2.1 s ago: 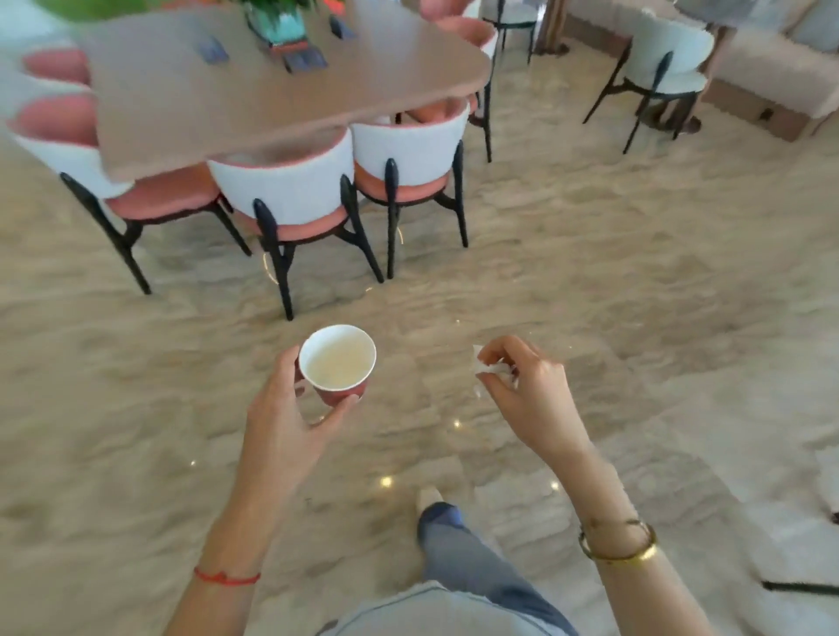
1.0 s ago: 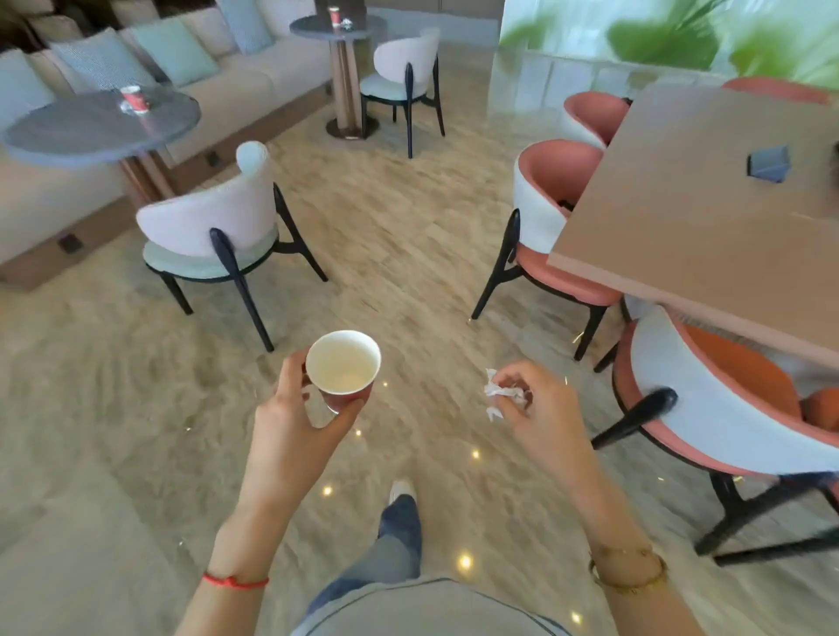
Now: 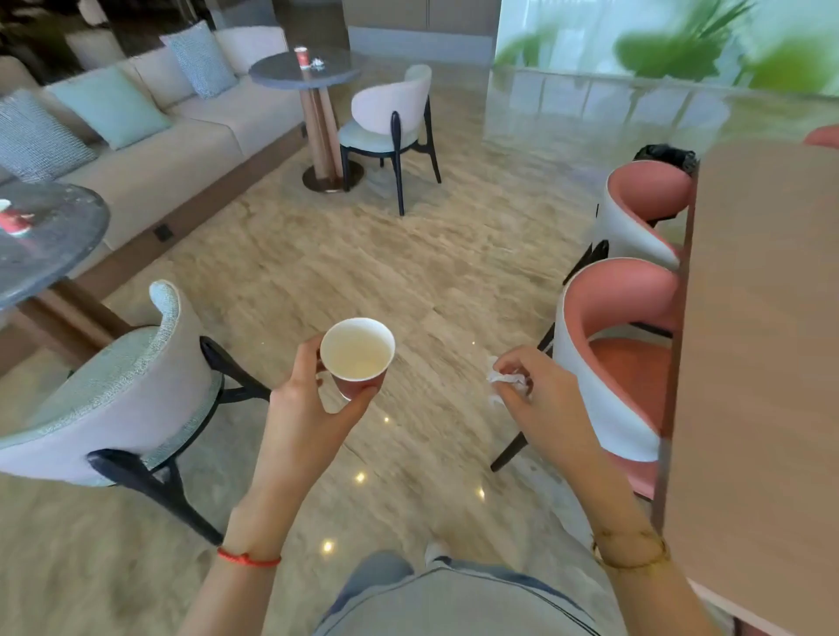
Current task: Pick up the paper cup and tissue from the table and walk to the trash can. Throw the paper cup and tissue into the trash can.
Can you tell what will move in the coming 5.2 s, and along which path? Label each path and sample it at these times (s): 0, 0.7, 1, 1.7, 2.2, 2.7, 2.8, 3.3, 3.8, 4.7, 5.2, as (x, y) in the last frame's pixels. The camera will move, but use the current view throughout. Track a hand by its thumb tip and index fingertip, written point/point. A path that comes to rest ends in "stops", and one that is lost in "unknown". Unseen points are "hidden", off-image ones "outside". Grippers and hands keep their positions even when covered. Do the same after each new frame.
red paper cup: (358, 357) (420, 130) (462, 91) (552, 33) (606, 19) (672, 47) (683, 53) (690, 90) hidden hidden hidden
crumpled white tissue: (506, 379) (497, 158) (522, 133) (594, 65) (634, 50) (687, 67) (695, 73) (690, 100) hidden hidden hidden
left hand: (380, 392)/(338, 340) (428, 148)/(412, 121) (466, 107)/(460, 80) (554, 44)/(550, 25) (603, 31)/(605, 13) (667, 53)/(673, 43) (679, 59)/(683, 50) (693, 86)/(700, 84) (707, 50)/(717, 49) (663, 56)/(675, 53) (602, 76)/(609, 75)
right hand: (497, 380)/(498, 374) (490, 160)/(492, 152) (517, 135)/(519, 128) (590, 66)/(591, 63) (632, 49)/(634, 48) (686, 67)/(687, 66) (694, 72)/(695, 72) (706, 97)/(709, 101) (727, 59)/(736, 58) (623, 66)/(632, 63) (547, 83)/(547, 83)

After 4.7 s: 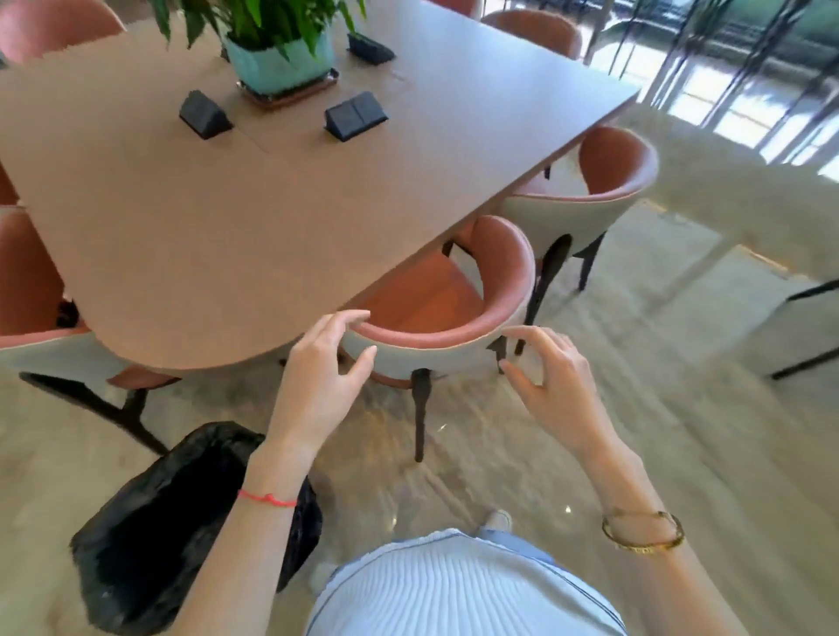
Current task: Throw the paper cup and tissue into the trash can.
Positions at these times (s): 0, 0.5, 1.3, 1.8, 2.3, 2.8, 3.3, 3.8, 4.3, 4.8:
left hand: (375, 350)/(369, 313) (633, 277)/(637, 248) (810, 93)/(818, 75) outside outside outside outside outside outside outside
right hand: (504, 367)/(501, 335) (757, 328)/(767, 307) outside outside outside outside outside outside outside outside

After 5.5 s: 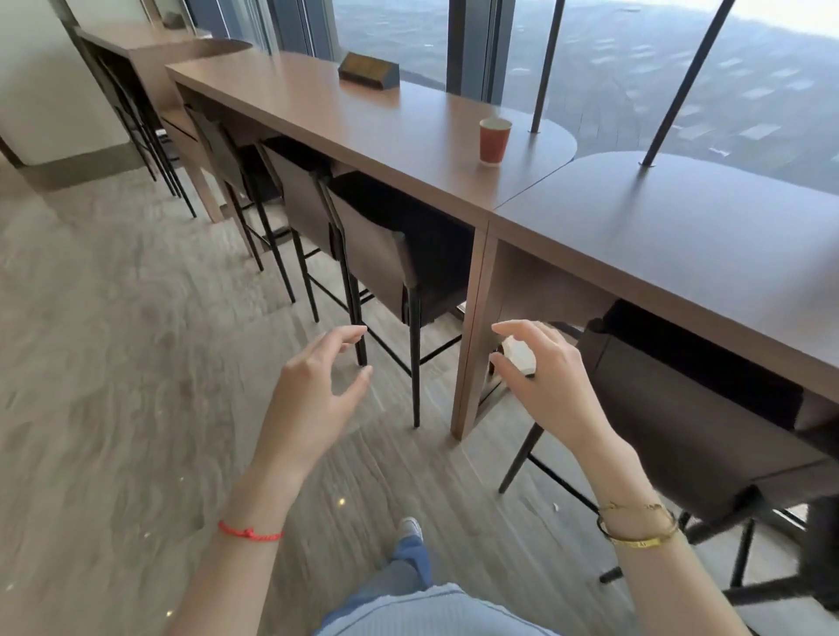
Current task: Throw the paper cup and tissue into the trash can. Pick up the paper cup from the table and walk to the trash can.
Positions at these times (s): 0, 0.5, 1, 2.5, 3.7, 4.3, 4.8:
red paper cup: (493, 140) (493, 140) (493, 140) (517, 214) hidden hidden hidden
left hand: (370, 372)/(368, 335) (408, 199)/(409, 173) (488, 155)/(471, 127) (496, 237)/(529, 203) unknown
right hand: (494, 358)/(494, 331) (498, 209)/(501, 195) (526, 169)/(530, 157) (512, 289)/(537, 287) unknown

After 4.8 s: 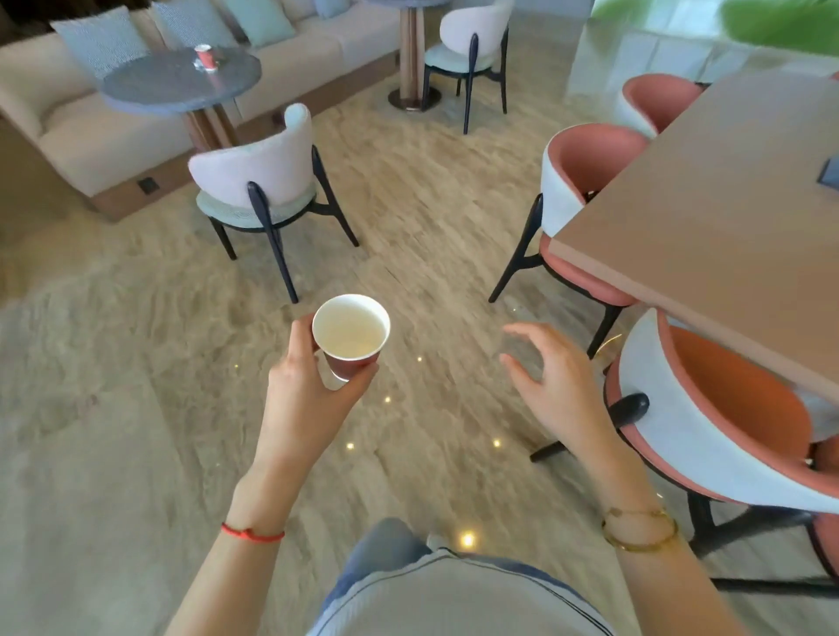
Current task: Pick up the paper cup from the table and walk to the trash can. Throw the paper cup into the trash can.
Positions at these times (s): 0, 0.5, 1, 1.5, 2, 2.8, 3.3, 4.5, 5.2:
red paper cup: (350, 336) (356, 151) (396, 65) (455, 6) outside outside outside (736, 14) hidden
left hand: (377, 365)/(332, 325) (371, 174)/(346, 151) (405, 82)/(389, 62) (460, 22)/(450, 3) outside outside outside (732, 7)/(738, 6) outside
right hand: (502, 356)/(504, 330) (449, 178)/(452, 166) (458, 97)/(461, 90) (501, 32)/(505, 27) (535, 12)/(540, 9) outside outside outside outside

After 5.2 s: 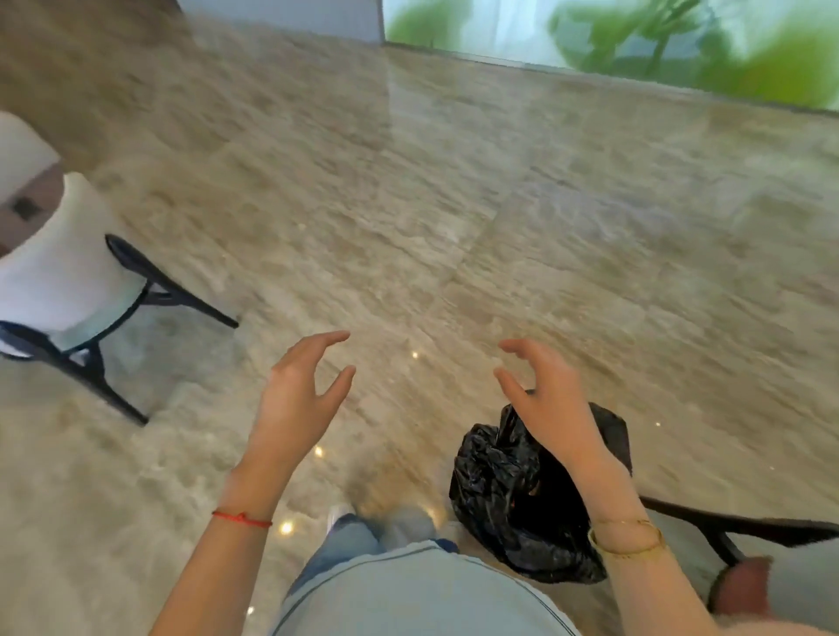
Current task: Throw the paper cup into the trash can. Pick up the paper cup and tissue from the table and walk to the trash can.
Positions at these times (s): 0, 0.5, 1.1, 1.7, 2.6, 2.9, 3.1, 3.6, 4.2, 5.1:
left hand: (352, 370)/(348, 337) outside outside outside outside outside outside outside outside outside
right hand: (496, 369)/(498, 345) (153, 410)/(151, 382) outside outside outside outside outside outside outside outside

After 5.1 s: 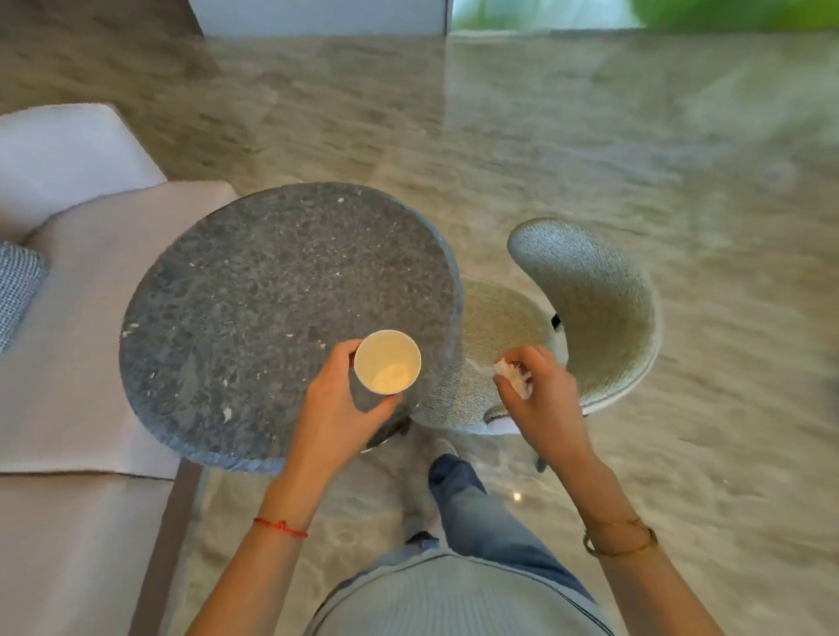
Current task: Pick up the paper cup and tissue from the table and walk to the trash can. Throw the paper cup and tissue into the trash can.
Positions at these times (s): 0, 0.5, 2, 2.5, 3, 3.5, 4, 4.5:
red paper cup: (387, 365) (649, 445) outside outside outside outside hidden hidden
crumpled white tissue: (513, 376) (787, 543) outside outside outside outside hidden hidden
left hand: (403, 398)/(371, 350) (674, 500)/(662, 426) outside outside outside outside outside outside
right hand: (496, 376)/(500, 367) (775, 541)/(792, 530) outside outside outside outside outside outside

